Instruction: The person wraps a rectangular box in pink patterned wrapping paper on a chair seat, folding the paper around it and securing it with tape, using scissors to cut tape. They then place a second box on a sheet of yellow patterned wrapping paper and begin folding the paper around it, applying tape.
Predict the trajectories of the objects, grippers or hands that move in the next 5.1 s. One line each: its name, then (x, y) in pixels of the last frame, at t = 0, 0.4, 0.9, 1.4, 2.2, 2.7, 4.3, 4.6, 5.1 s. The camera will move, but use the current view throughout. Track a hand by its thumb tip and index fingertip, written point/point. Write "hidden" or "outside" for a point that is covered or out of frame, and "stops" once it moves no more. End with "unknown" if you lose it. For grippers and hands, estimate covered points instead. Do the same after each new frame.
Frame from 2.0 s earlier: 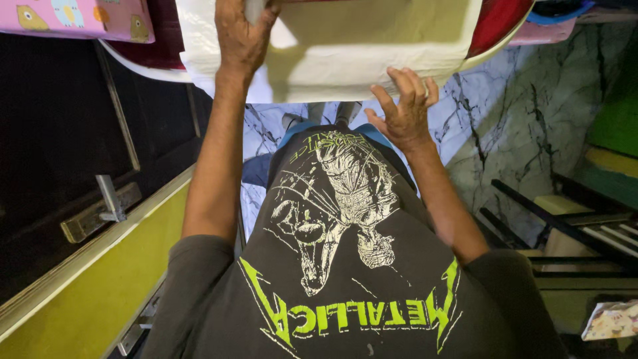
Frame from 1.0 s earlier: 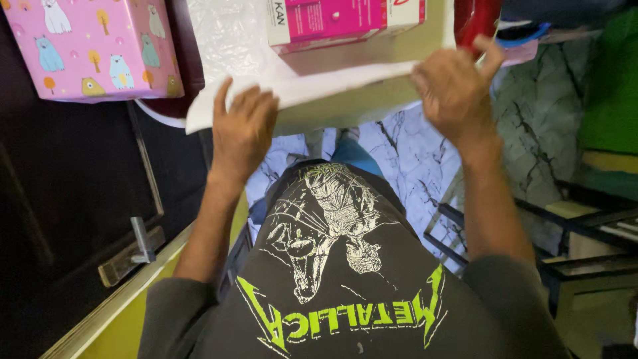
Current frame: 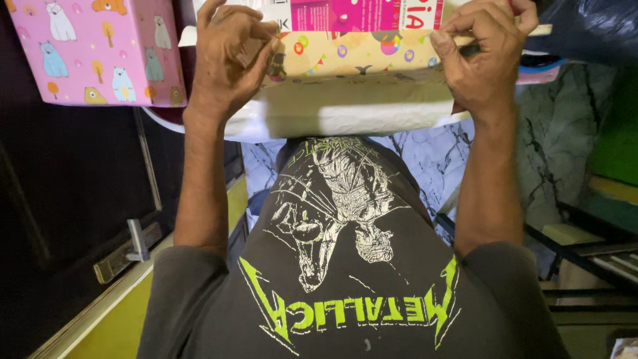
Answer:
yellow circus-print wrapping paper: (349, 52) (350, 61) (348, 68) (353, 72) (342, 74) (338, 68) outside outside outside
left hand: (270, 44)/(264, 45) (268, 55)/(263, 47) (267, 58)/(261, 53) (269, 57)/(256, 58) (248, 56)/(223, 60) (354, 122)/(352, 93) (335, 124)/(353, 87) stops
right hand: (440, 36)/(448, 39) (435, 48)/(452, 47) (437, 53)/(451, 43) (430, 54)/(450, 47) (429, 51)/(454, 50) (429, 51)/(452, 48) outside outside outside

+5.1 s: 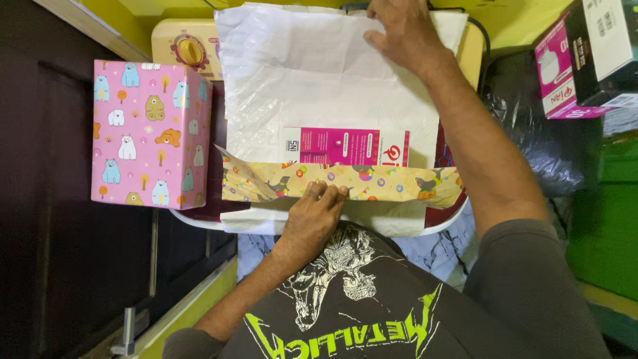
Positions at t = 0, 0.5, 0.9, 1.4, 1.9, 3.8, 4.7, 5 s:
yellow circus-print wrapping paper: (337, 110) (327, 118) (324, 148) (329, 152) (353, 178) (328, 194) (350, 168) (351, 164)
magenta and white product box: (345, 147) (345, 147) (345, 147) (345, 147) (345, 147) hidden (354, 133) (355, 131)
left hand: (331, 213)/(343, 185) (337, 206)/(343, 182) (338, 206)/(340, 192) (339, 204)/(339, 186) (340, 195)/(334, 165) (327, 235)/(333, 226) (335, 158)/(324, 152) (336, 154)/(323, 148)

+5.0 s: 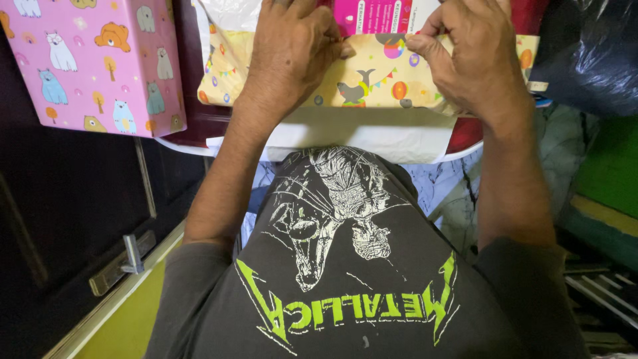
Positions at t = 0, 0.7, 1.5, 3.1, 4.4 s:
yellow circus-print wrapping paper: (367, 68) (371, 70) (352, 65) (351, 46) (345, 27)
magenta and white product box: (377, 17) (378, 17) (357, 14) (358, 12) hidden
left hand: (348, 51)/(330, 41) (351, 57)/(323, 35) (292, 41)/(272, 14) (364, 122)/(357, 53) (345, 100)/(350, 59)
right hand: (420, 45)/(435, 43) (422, 41)/(432, 19) (424, 38)/(431, 3) outside (389, 68)/(389, 58)

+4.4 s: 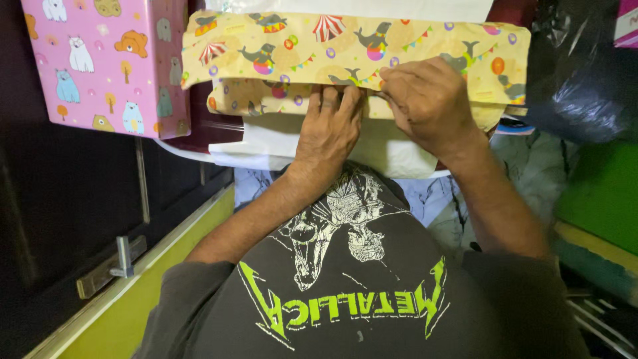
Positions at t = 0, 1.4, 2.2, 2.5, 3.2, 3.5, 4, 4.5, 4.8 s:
yellow circus-print wrapping paper: (351, 58) (352, 89) (365, 89) (363, 89) (366, 72) (377, 62) (400, 54) (417, 52) (418, 60)
magenta and white product box: hidden (368, 42) (364, 44) (364, 44) (356, 34) (348, 25) hidden hidden hidden
left hand: (349, 120)/(354, 84) (282, 73)/(228, 33) (365, 114)/(354, 73) (363, 115)/(353, 75) (364, 99)/(355, 60) (368, 81)/(358, 40) (388, 59)/(377, 26) (416, 74)/(390, 22) (400, 83)/(383, 29)
right hand: (389, 93)/(389, 84) (390, 74)/(398, 31) (371, 83)/(367, 62) (371, 100)/(367, 69) (383, 76)/(378, 29) (378, 94)/(393, 57) (509, 65)/(523, 58) (504, 69)/(518, 62) (513, 81)/(519, 73)

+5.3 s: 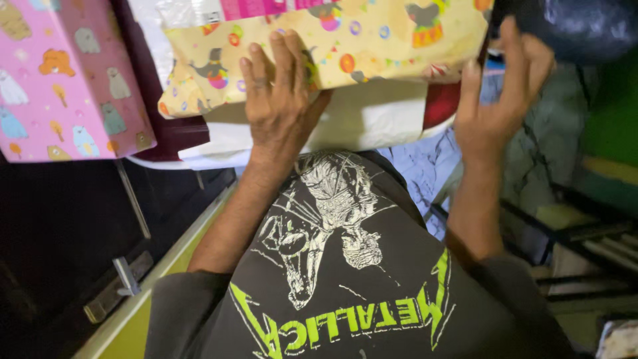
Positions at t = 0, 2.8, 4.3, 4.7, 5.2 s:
yellow circus-print wrapping paper: (334, 48) (294, 40) (302, 24) (297, 33) (293, 27)
magenta and white product box: (264, 8) outside hidden hidden hidden
left hand: (328, 79)/(289, 32) (301, 72)/(293, 31) (314, 84)/(281, 42) (281, 92)/(254, 61) (305, 96)/(262, 32)

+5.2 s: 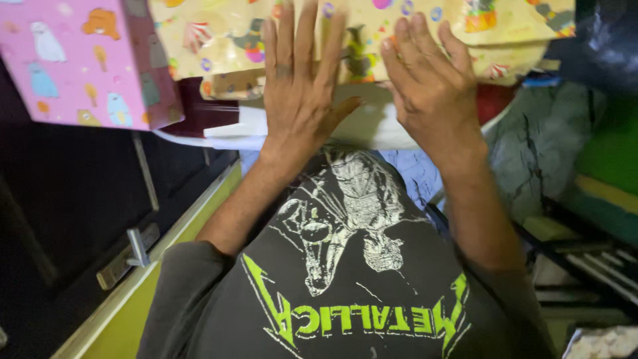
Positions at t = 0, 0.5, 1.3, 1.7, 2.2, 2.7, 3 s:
yellow circus-print wrapping paper: (361, 32) (358, 37) (354, 21) (357, 26) (357, 39) (350, 38) (355, 28)
left hand: (353, 102)/(331, 32) (351, 88)/(343, 7) (357, 78)/(332, 18) (352, 77)/(335, 20) (354, 88)/(340, 25) (353, 99)/(336, 26) (361, 96)/(337, 25)
right hand: (398, 78)/(391, 48) (379, 90)/(384, 49) (388, 92)/(387, 55) (382, 95)/(386, 56) (379, 100)/(391, 52) (528, 42)/(528, 28) (491, 69)/(488, 24)

